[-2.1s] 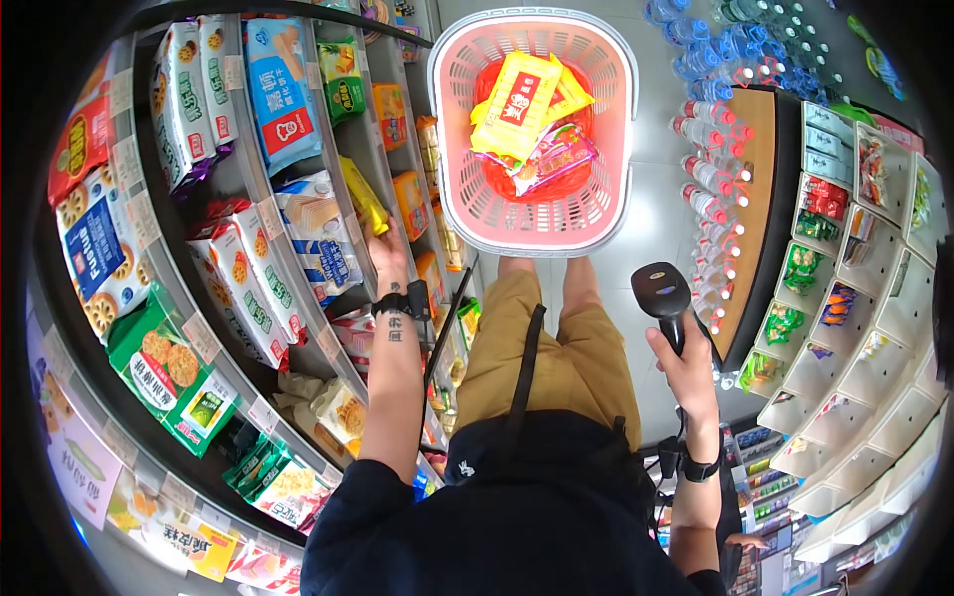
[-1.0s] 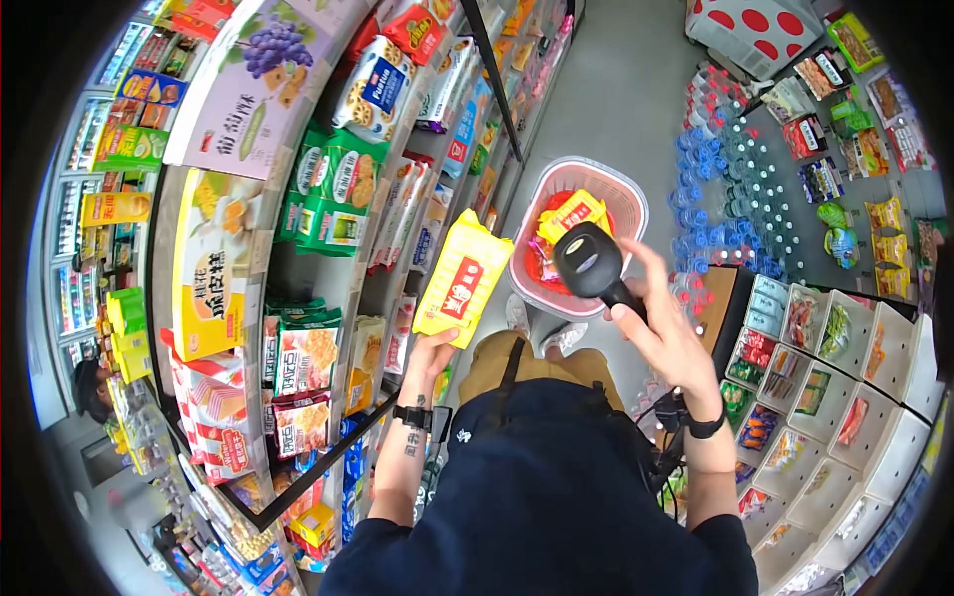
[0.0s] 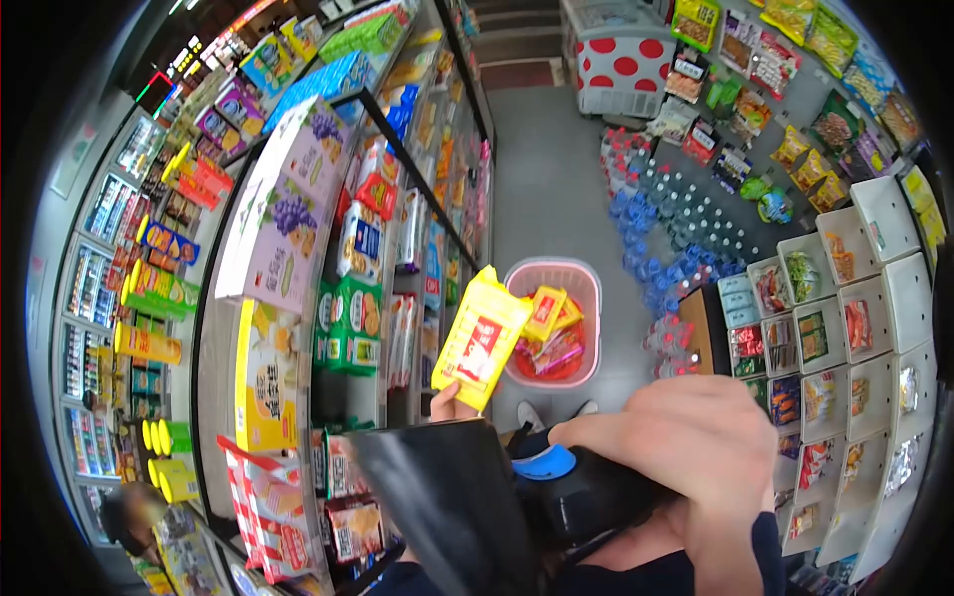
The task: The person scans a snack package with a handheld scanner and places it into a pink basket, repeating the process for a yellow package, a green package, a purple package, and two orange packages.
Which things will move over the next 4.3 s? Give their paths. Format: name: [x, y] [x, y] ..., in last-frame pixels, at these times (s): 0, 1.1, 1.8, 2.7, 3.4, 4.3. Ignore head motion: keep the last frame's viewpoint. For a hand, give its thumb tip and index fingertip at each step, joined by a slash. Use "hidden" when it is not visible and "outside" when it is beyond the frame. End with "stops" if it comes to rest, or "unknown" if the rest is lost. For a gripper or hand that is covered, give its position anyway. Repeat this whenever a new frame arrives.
black handheld barcode scanner: [499, 499] [550, 360] [566, 362] [707, 316] [685, 348] [659, 332]
yellow snack package with red label: [481, 338] [460, 299] [480, 313] [543, 347] [545, 306] [545, 306]
left hand: [458, 386]/[476, 360] [471, 338]/[500, 326] [484, 345]/[514, 337] [534, 352]/[513, 355] [535, 318]/[531, 323] [456, 288]/[451, 305]
right hand: [580, 527]/[573, 422] [574, 401]/[565, 342] [603, 390]/[592, 338] [719, 341]/[719, 319] [690, 364]/[694, 355] [663, 347]/[669, 343]

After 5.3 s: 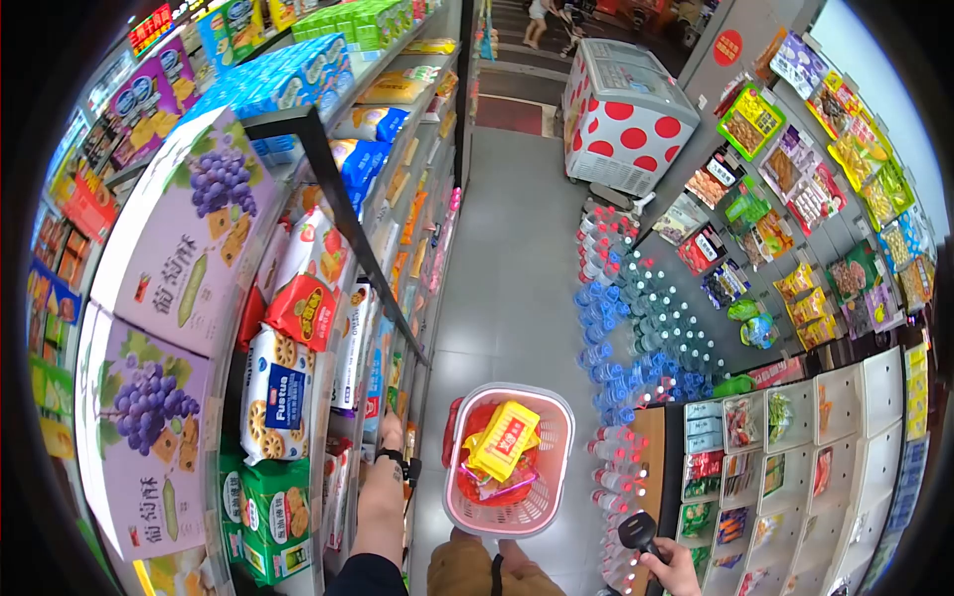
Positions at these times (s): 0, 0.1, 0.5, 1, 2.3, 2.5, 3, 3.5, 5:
black handheld barcode scanner: [639, 535] [640, 537] [638, 540] [654, 541] outside outside outside outside outside
green pineapple cake package: [391, 401] [390, 403] [389, 411] [406, 471] [492, 566] [484, 587] outside outside outside
left hand: [384, 402]/[395, 413] [385, 408]/[397, 418] [398, 429]/[392, 436] [414, 492]/[392, 492] outside/[445, 571] outside/[439, 579] outside/[406, 588] outside outside
right hand: [645, 557]/[647, 544] [642, 561]/[647, 545] [645, 558]/[643, 545] [662, 559]/[661, 543] outside outside outside outside outside

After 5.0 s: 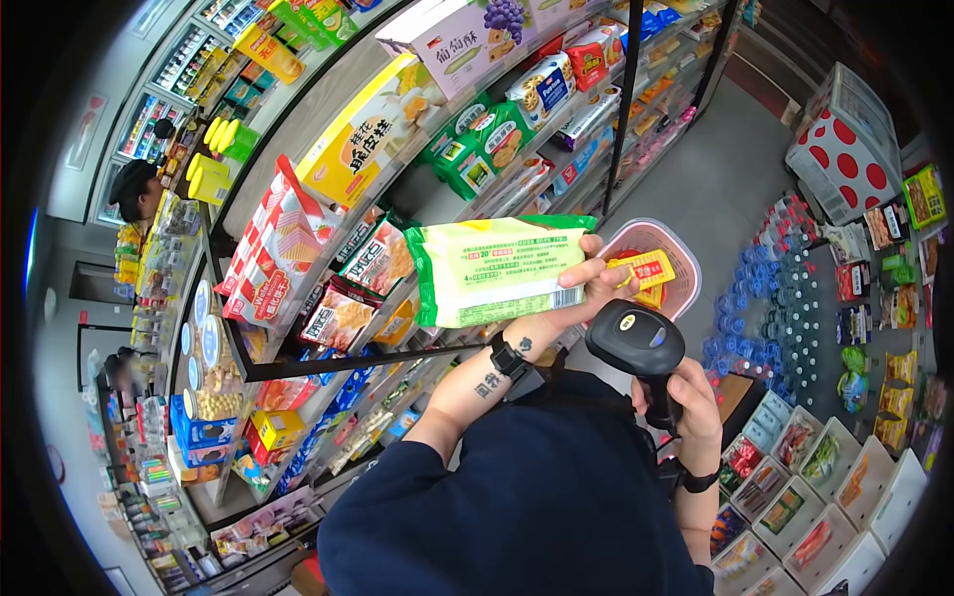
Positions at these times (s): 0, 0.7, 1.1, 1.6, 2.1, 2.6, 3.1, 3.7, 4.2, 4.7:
black handheld barcode scanner: [639, 349] [637, 344] [644, 347] [640, 354] [628, 348] [625, 347] [616, 350] [607, 352] [604, 351] [601, 346]
green pineapple cake package: [499, 271] [501, 270] [510, 273] [507, 281] [494, 280] [492, 278] [486, 282] [482, 282] stops
left hand: [563, 241]/[582, 240] [567, 241]/[581, 241] [571, 239]/[591, 245] [572, 246]/[590, 254] [559, 245]/[575, 251] [558, 248]/[570, 251] [551, 252]/[563, 256] unknown
right hand: [678, 380]/[636, 368] [675, 373]/[634, 363] [680, 378]/[641, 367] [679, 383]/[638, 375] [666, 378]/[627, 370] [664, 377]/[624, 366] [654, 381]/[616, 370] [644, 382]/[607, 372] [640, 378]/[604, 369] [638, 373]/[602, 366]

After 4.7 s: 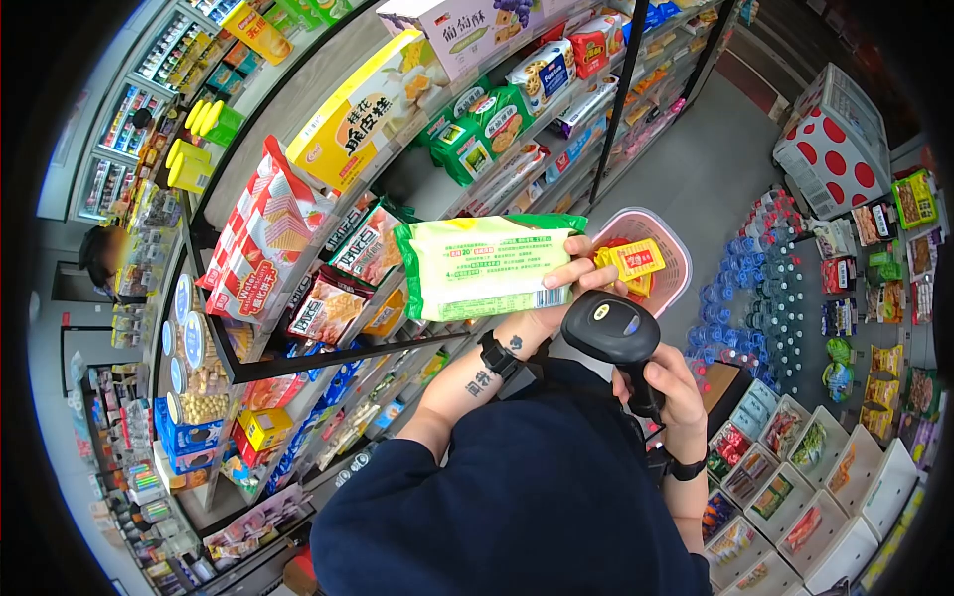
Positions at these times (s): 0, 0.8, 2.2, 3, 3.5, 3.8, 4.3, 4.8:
black handheld barcode scanner: [616, 338] [622, 343] [633, 339] [631, 351] [632, 346] [639, 339] [645, 340] [726, 341]
green pineapple cake package: [489, 267] [496, 272] [512, 268] [512, 276] [505, 282] [498, 287] [501, 287] [502, 255]
left hand: [554, 238]/[569, 246] [563, 242]/[578, 250] [585, 242]/[590, 251] [590, 249]/[590, 259] [576, 243]/[580, 253] [568, 243]/[572, 248] [569, 247]/[576, 252] [562, 231]/[576, 230]
right hand: [654, 366]/[615, 358] [660, 369]/[619, 361] [672, 366]/[631, 353] [670, 370]/[631, 373] [671, 366]/[627, 366] [676, 359]/[629, 360] [683, 361]/[634, 355] [742, 365]/[716, 356]

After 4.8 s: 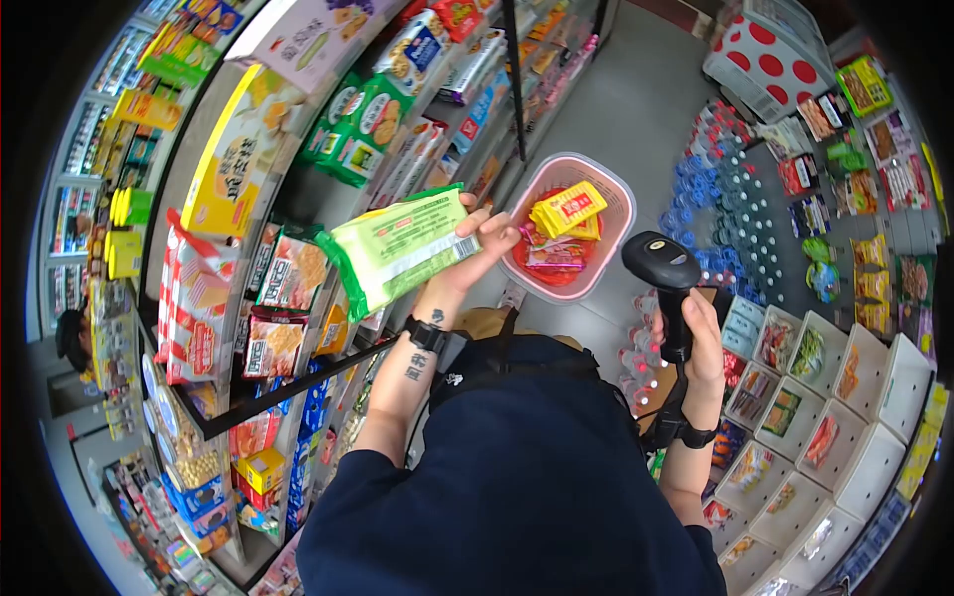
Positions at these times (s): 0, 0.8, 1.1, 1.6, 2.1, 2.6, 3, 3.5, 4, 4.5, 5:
black handheld barcode scanner: [665, 274] [692, 340] [668, 347] [640, 329] [626, 319] [617, 310] [614, 315] [610, 316] [610, 312] [625, 296] [650, 286]
green pineapple cake package: [401, 247] [549, 263] [559, 263] [549, 257] stops
green pineapple cake package: hidden hidden [493, 128] [493, 128] [493, 128] [482, 127] [484, 129] [489, 132] [505, 142] [520, 141] [540, 175]
left hand: [452, 204]/[463, 200] [546, 252]/[545, 259] [562, 256]/[557, 258] [523, 211]/[513, 204] [491, 151]/[476, 157] [482, 144]/[470, 154] [488, 143]/[478, 147] [486, 138]/[479, 140] [495, 152]/[496, 155] [498, 157]/[507, 157] [497, 197]/[509, 172]
right hand: [689, 298]/[659, 292] [708, 354]/[683, 350] [683, 361]/[658, 362] [654, 341]/[630, 346] [640, 326]/[615, 333] [632, 315]/[608, 324] [629, 321]/[605, 329] [625, 321]/[600, 325] [623, 318]/[599, 329] [640, 310]/[616, 314] [667, 305]/[641, 296]

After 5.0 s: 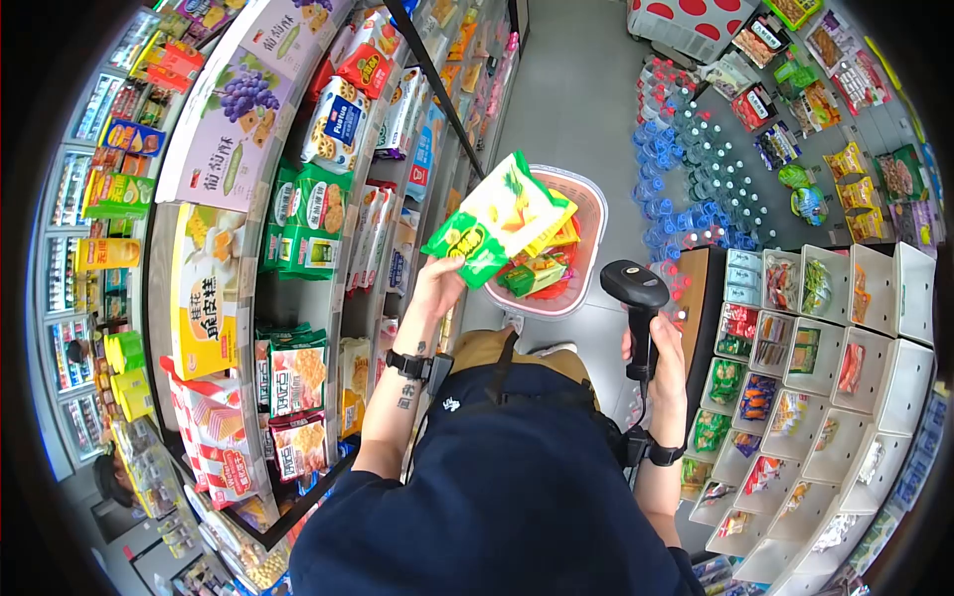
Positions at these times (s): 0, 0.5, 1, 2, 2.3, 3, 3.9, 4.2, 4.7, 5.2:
black handheld barcode scanner: [637, 299] [603, 331] [556, 382] [572, 353] [573, 357] [698, 301] [686, 310] [676, 307] [661, 312] [649, 324]
green pineapple cake package: [496, 221] [428, 308] [423, 318] [419, 326] [424, 318] [499, 281] [547, 272] stops
left hand: [461, 255]/[466, 222] [413, 243]/[479, 267] [432, 222]/[489, 282] [423, 229]/[473, 303] [431, 226]/[481, 294] [492, 224]/[535, 265] [540, 266]/[539, 271] [527, 273]/[521, 276] [466, 207]/[446, 196] [434, 185]/[414, 176]
right hand: [658, 315]/[630, 310] [644, 362]/[602, 344] [609, 411]/[565, 399] [620, 374]/[567, 369] [622, 377]/[571, 376] [724, 325]/[689, 315] [705, 325]/[676, 320] [696, 320]/[667, 322] [678, 319]/[651, 328] [664, 327]/[641, 337]

